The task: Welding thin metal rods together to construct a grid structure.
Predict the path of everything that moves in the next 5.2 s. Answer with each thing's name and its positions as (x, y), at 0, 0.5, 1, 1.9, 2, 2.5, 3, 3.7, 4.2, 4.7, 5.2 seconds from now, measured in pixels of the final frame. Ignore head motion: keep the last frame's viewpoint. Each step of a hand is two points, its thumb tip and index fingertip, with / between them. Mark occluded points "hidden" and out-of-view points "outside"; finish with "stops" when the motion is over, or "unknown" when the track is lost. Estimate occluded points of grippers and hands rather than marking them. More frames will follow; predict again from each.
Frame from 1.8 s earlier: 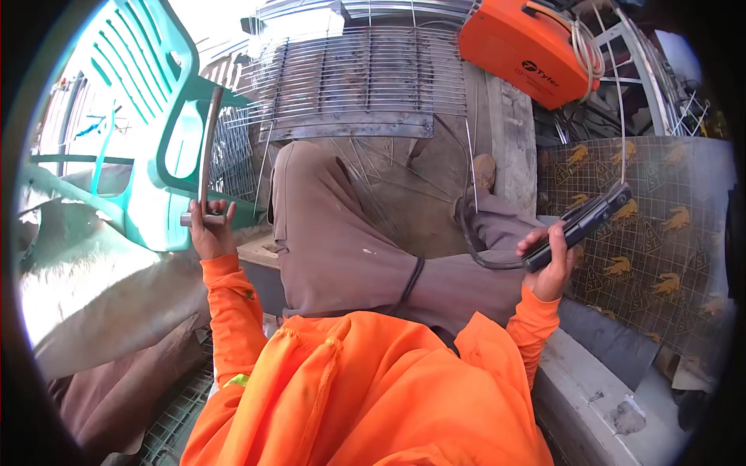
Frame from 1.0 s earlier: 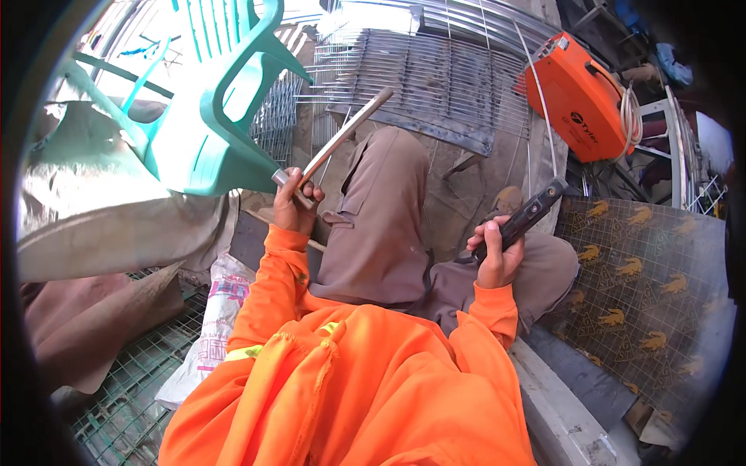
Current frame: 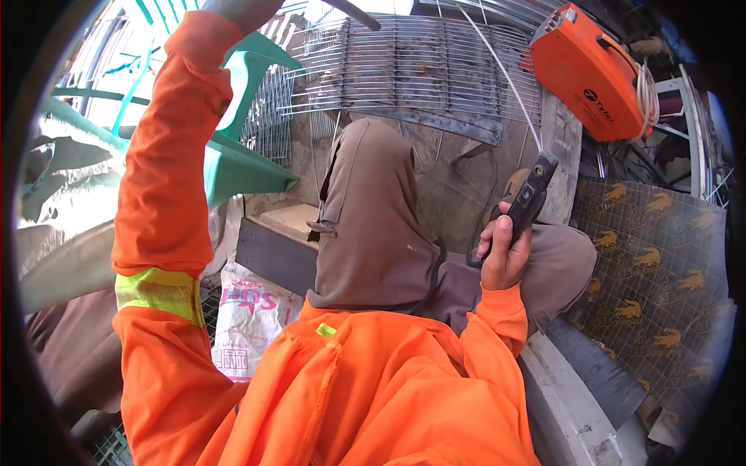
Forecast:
small hammer with long handle: (347, 9) (376, 18) (382, 24) (373, 24) (376, 23) outside outside outside outside outside outside
black electrode holder with welding rod: (528, 198) (528, 195) (527, 193) (520, 187) (523, 187) (627, 206) (593, 169) stops
right hand: (504, 219)/(500, 208) (506, 216)/(502, 205) (505, 215)/(502, 203) (503, 214)/(501, 198) (505, 213)/(505, 199) (621, 211)/(614, 213) (583, 179)/(580, 187) stops

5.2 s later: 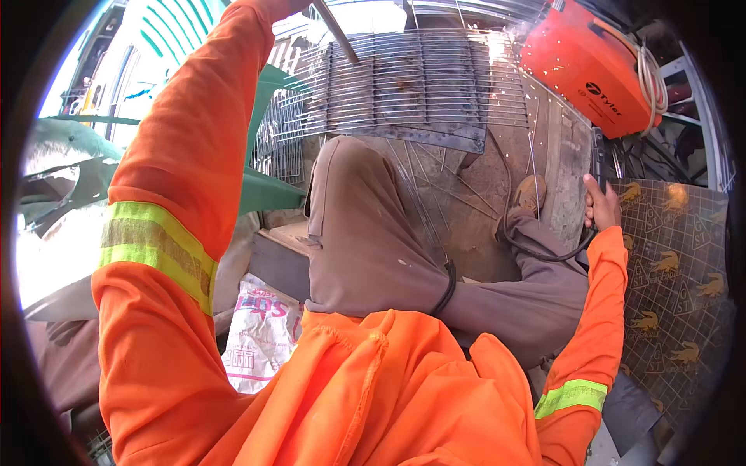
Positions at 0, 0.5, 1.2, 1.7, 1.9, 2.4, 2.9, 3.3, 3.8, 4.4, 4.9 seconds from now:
small hammer with long handle: (330, 23) (347, 40) (344, 47) (351, 51) (349, 50) (351, 51) (354, 45) (349, 49) (350, 50) (348, 49) (355, 50)
black electrode holder with welding rod: (599, 165) (625, 187) (463, 171) (468, 176) (458, 175) (452, 175) (445, 183) (452, 183) (446, 177) (438, 172) (439, 171)
right hand: (588, 175)/(590, 189) (618, 185)/(609, 186) (450, 197)/(468, 194) (456, 203)/(471, 193) (449, 201)/(464, 193) (447, 200)/(461, 193) (445, 211)/(461, 194) (448, 204)/(465, 194) (443, 199)/(461, 193) stops

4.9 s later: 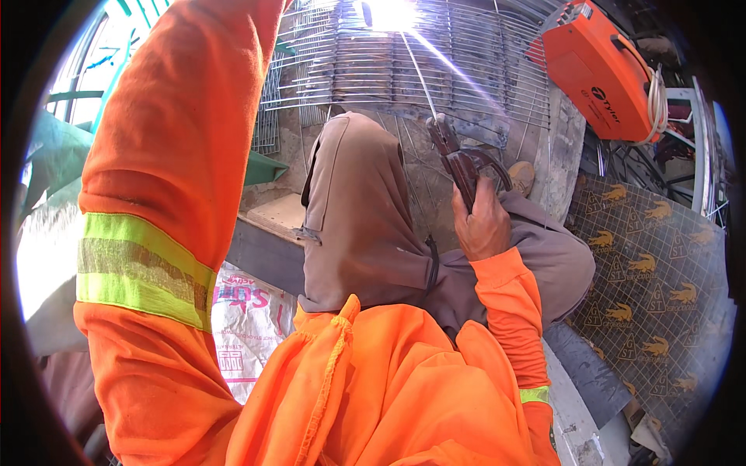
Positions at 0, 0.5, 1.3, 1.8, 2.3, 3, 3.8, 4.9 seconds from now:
small hammer with long handle: (366, 12) (366, 10) outside (370, 6) (368, 5) (365, 2) (359, 3) (367, 3)
black electrode holder with welding rod: (456, 161) (471, 161) (475, 159) (476, 158) (480, 159) (462, 158) (438, 165) (454, 157)
right hand: (455, 190)/(473, 182) (463, 189)/(481, 177) (466, 186)/(483, 177) (468, 185)/(484, 177) (470, 184)/(486, 178) (458, 185)/(474, 179) (447, 198)/(466, 173) (455, 189)/(473, 183)

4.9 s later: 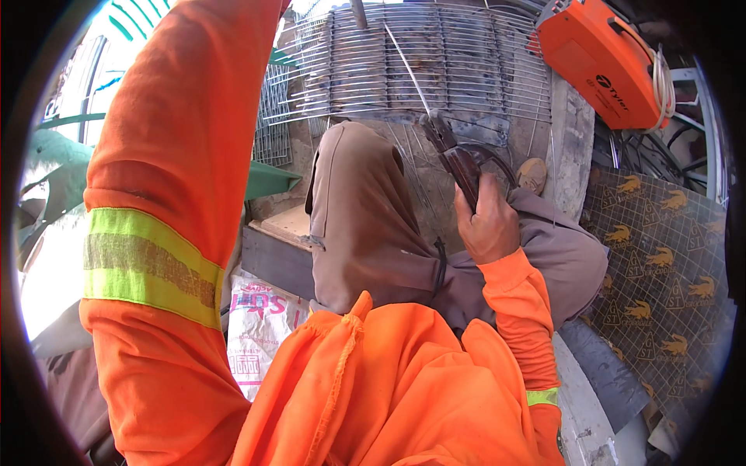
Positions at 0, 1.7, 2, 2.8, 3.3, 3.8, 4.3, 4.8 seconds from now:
black electrode holder with welding rod: (456, 160) (468, 155) (467, 155) (457, 151) (457, 142) (458, 145) (460, 145) (482, 128)
right hand: (458, 191)/(476, 185) (466, 185)/(483, 177) (465, 183)/(484, 175) (458, 179)/(473, 171) (460, 177)/(477, 165) (461, 175)/(477, 167) (464, 176)/(479, 168) (473, 163)/(487, 153)

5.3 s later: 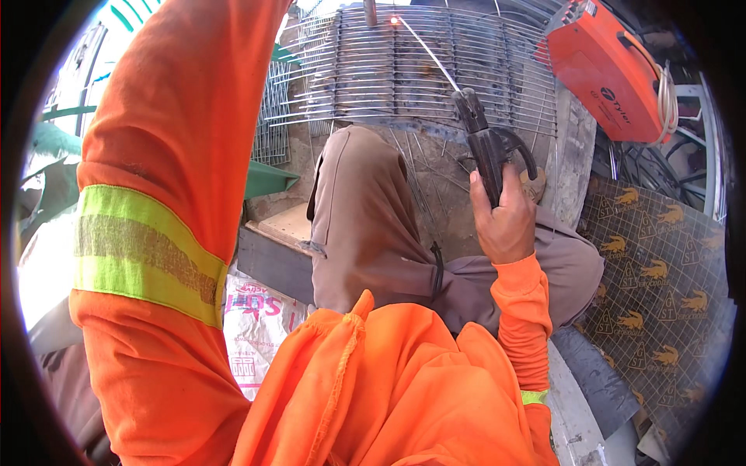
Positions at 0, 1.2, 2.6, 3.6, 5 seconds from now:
black electrode holder with welding rod: (483, 146) (514, 137) (480, 138) (481, 141) (493, 132)
right hand: (478, 179)/(491, 163) (498, 167)/(508, 163) (473, 171)/(487, 162) (473, 169)/(486, 163) (484, 162)/(494, 155)

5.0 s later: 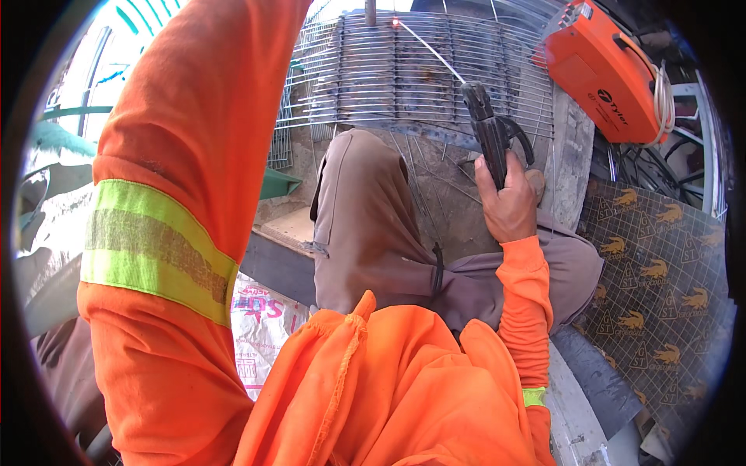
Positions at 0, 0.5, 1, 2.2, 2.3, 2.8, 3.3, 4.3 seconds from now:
small hammer with long handle: (371, 12) (367, 14) (366, 12) (376, 10) (371, 10) (362, 6) (346, 19) (368, 24)
left hand: outside outside outside outside outside outside (339, 19)/(312, 15) (366, 35)/(353, 25)

